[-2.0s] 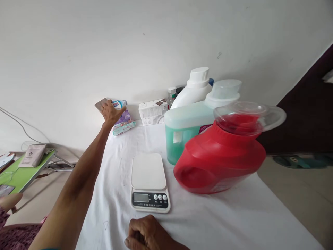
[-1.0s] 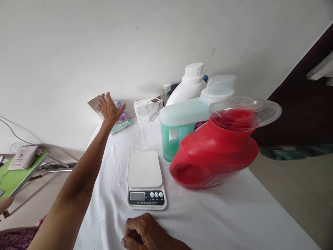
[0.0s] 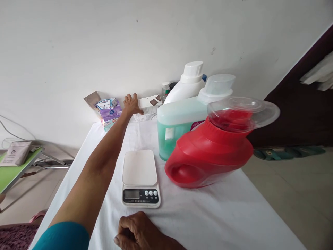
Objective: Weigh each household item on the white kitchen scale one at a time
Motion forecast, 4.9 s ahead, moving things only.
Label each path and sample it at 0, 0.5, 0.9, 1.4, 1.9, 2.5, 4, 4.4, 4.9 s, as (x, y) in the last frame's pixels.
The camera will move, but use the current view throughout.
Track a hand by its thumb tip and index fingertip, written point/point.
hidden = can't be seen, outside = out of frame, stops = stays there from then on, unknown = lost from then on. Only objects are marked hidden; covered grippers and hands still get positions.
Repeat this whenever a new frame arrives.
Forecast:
white cardboard box: (147, 108) (140, 117) (120, 132) (128, 160) (128, 160) (128, 160) (128, 160) (127, 159) (76, 135)
left hand: (145, 116)/(138, 100) (138, 122)/(131, 112) (113, 140)/(104, 125) (119, 168)/(114, 144) (89, 149)/(98, 154) (107, 161)/(107, 169) (95, 165)/(107, 149) (121, 173)/(113, 151) (81, 142)/(68, 147)

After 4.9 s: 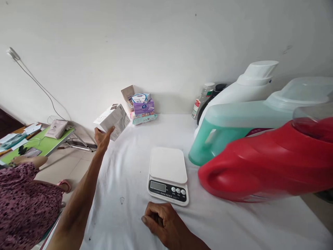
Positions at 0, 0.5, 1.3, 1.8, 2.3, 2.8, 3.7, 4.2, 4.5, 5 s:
white cardboard box: (112, 121) (120, 114) stops
red detergent bottle: (271, 163) (271, 163) (271, 163) (281, 172) (304, 164) (173, 134) (169, 139) stops
left hand: (114, 127)/(103, 129) (124, 117)/(114, 118) (209, 151)/(198, 136) (310, 194)/(264, 183) (326, 188)/(235, 181) (164, 138)/(138, 151) (154, 138)/(141, 147) (137, 143)/(133, 156) (140, 145)/(134, 156) (143, 148)/(135, 157)

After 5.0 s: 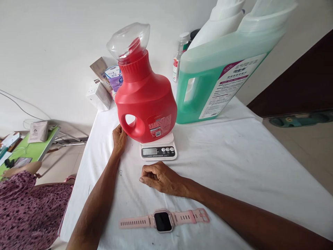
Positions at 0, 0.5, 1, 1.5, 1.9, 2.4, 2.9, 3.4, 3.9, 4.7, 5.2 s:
red detergent bottle: (146, 103) (146, 103) (146, 104) (107, 97) (99, 103) (99, 99) (89, 85) stops
translucent jug of green cleaner: (219, 78) (219, 78) (219, 78) (219, 78) (219, 78) (219, 78) (219, 78) (230, 70) (260, 64) (146, 92) (147, 93)
left hand: (129, 123)/(124, 135) (110, 119)/(122, 129) (127, 107)/(127, 122) (81, 98)/(92, 118) (84, 99)/(88, 117) (79, 91)/(89, 107) (104, 86)/(91, 86) (220, 55)/(195, 83) (262, 34)/(204, 77) (111, 79)/(107, 109) (113, 80)/(112, 108)

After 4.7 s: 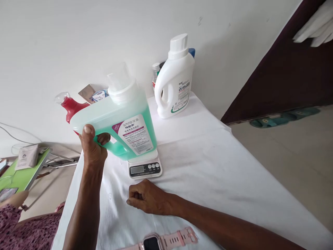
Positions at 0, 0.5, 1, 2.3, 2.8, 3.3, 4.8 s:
translucent jug of green cleaner: (120, 124) (122, 123) (122, 123) (122, 123) (122, 121) hidden (86, 121)
pink smartwatch: (151, 244) (151, 244) (151, 244) (147, 242) (137, 200) (130, 204) (196, 236)
left hand: (85, 121)/(89, 139) (88, 121)/(94, 136) (94, 141)/(106, 149) (75, 136)/(99, 140) (76, 122)/(97, 137) unknown
right hand: (128, 205)/(134, 206) (128, 204)/(134, 206) (128, 204)/(136, 205) (158, 247)/(151, 242) (146, 192)/(136, 217) (141, 221)/(125, 201) (185, 209)/(184, 218)

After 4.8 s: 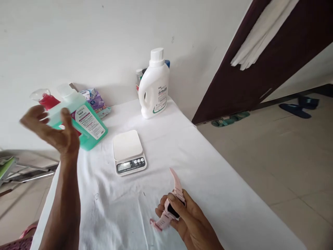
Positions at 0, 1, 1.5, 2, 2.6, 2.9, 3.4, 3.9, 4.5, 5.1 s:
white detergent bottle: (155, 87) (145, 91) (141, 93) (105, 95) (113, 118) (117, 117) (113, 118) stops
pink smartwatch: (175, 206) (160, 198) (152, 198) (141, 198) (112, 199) (116, 194) (109, 206) (122, 203) (133, 196) (122, 222)
right hand: (167, 188)/(167, 198) (163, 198)/(155, 182) unknown

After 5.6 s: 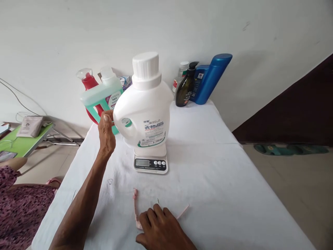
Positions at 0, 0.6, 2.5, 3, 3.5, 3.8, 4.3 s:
white detergent bottle: (144, 110) (146, 114) (143, 81) stops
pink smartwatch: (143, 222) (139, 203) stops
dark olive pump bottle: (186, 88) (186, 88) (186, 88) (188, 83) (186, 84) (191, 79) (145, 125)
left hand: (104, 115)/(117, 121) (132, 108)/(119, 124) (168, 90)/(152, 70) (196, 90)/(183, 81) (194, 90)/(184, 83) (198, 90)/(185, 81) (153, 134)/(142, 125)
right hand: (125, 239)/(143, 225) (168, 190)/(170, 196) (155, 188)/(159, 197) unknown

